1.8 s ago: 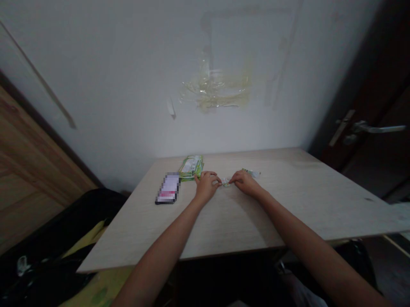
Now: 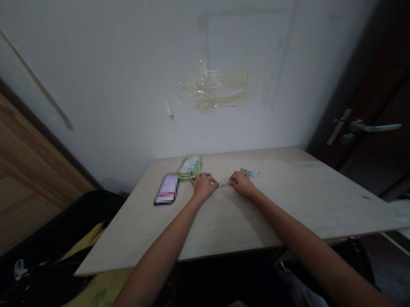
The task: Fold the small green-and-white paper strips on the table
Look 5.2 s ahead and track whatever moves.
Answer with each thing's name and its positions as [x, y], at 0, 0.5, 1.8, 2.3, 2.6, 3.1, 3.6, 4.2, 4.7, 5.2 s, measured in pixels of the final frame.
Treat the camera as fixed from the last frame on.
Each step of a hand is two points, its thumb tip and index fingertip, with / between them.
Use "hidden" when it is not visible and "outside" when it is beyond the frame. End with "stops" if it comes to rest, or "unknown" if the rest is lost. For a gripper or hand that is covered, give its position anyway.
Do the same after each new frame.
left hand: [219, 184]/[216, 184] [220, 183]/[216, 184] [220, 184]/[218, 182] [220, 185]/[222, 183] [221, 186]/[221, 185] [224, 187]/[223, 187] [225, 188]/[225, 184] stops

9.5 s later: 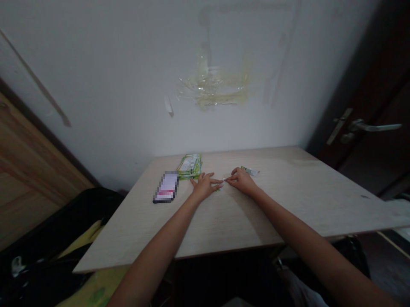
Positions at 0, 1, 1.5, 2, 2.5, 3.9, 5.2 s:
right hand: [228, 181]/[226, 180] [228, 178]/[226, 177] [225, 180]/[226, 180] [225, 182]/[226, 180] [224, 184]/[226, 181] [224, 188]/[225, 180] [223, 189]/[225, 178]

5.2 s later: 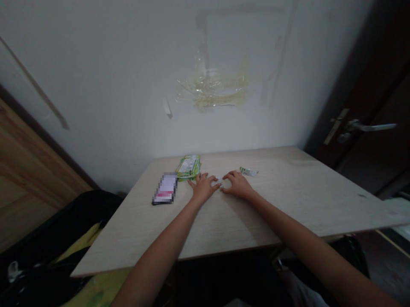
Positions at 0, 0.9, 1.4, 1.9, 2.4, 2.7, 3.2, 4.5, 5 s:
folded green-and-white paper piece: [249, 171] [249, 171] [245, 172] [242, 172] [235, 176] [231, 179] [230, 179] [226, 181] [224, 181]
right hand: [222, 190]/[224, 179] [225, 186]/[223, 183] [235, 175]/[233, 175] [241, 176]/[240, 171] [236, 177]/[232, 176] [234, 180]/[227, 174] [229, 186]/[230, 173] [225, 190]/[223, 174] [223, 190]/[225, 174]

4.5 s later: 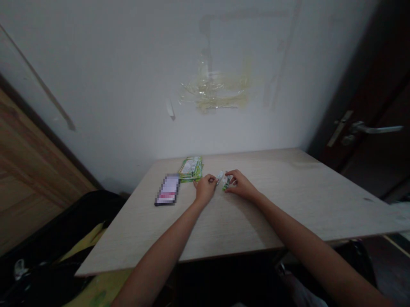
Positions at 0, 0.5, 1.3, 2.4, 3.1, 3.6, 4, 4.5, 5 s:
small green-and-white paper strip: [220, 177] [221, 177] [221, 178] [221, 179] [222, 180] [226, 179] [224, 183] [224, 185] [221, 185]
left hand: [217, 180]/[217, 181] [218, 181]/[218, 181] [219, 181]/[219, 181] [219, 181]/[220, 181] [220, 181]/[222, 181] [223, 181]/[223, 180] [221, 186]/[223, 183] [221, 185]/[224, 182] [223, 189]/[224, 181]

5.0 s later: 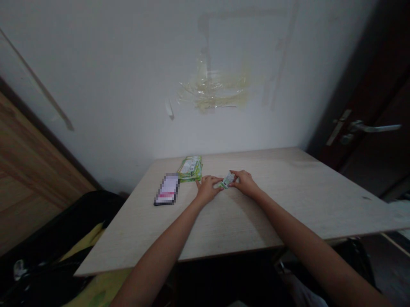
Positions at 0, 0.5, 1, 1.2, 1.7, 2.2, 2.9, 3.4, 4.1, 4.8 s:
folded green-and-white paper piece: [229, 180] [229, 180] [229, 182] [227, 181] [227, 182] [227, 183] [227, 183] [227, 181] [226, 181] [238, 176]
right hand: [230, 185]/[230, 172] [230, 186]/[230, 173] [229, 187]/[232, 178] [229, 186]/[230, 178] [229, 186]/[229, 180] [228, 185]/[229, 180] [229, 186]/[228, 182] [231, 184]/[227, 177] [231, 181]/[229, 179] [237, 178]/[236, 176]

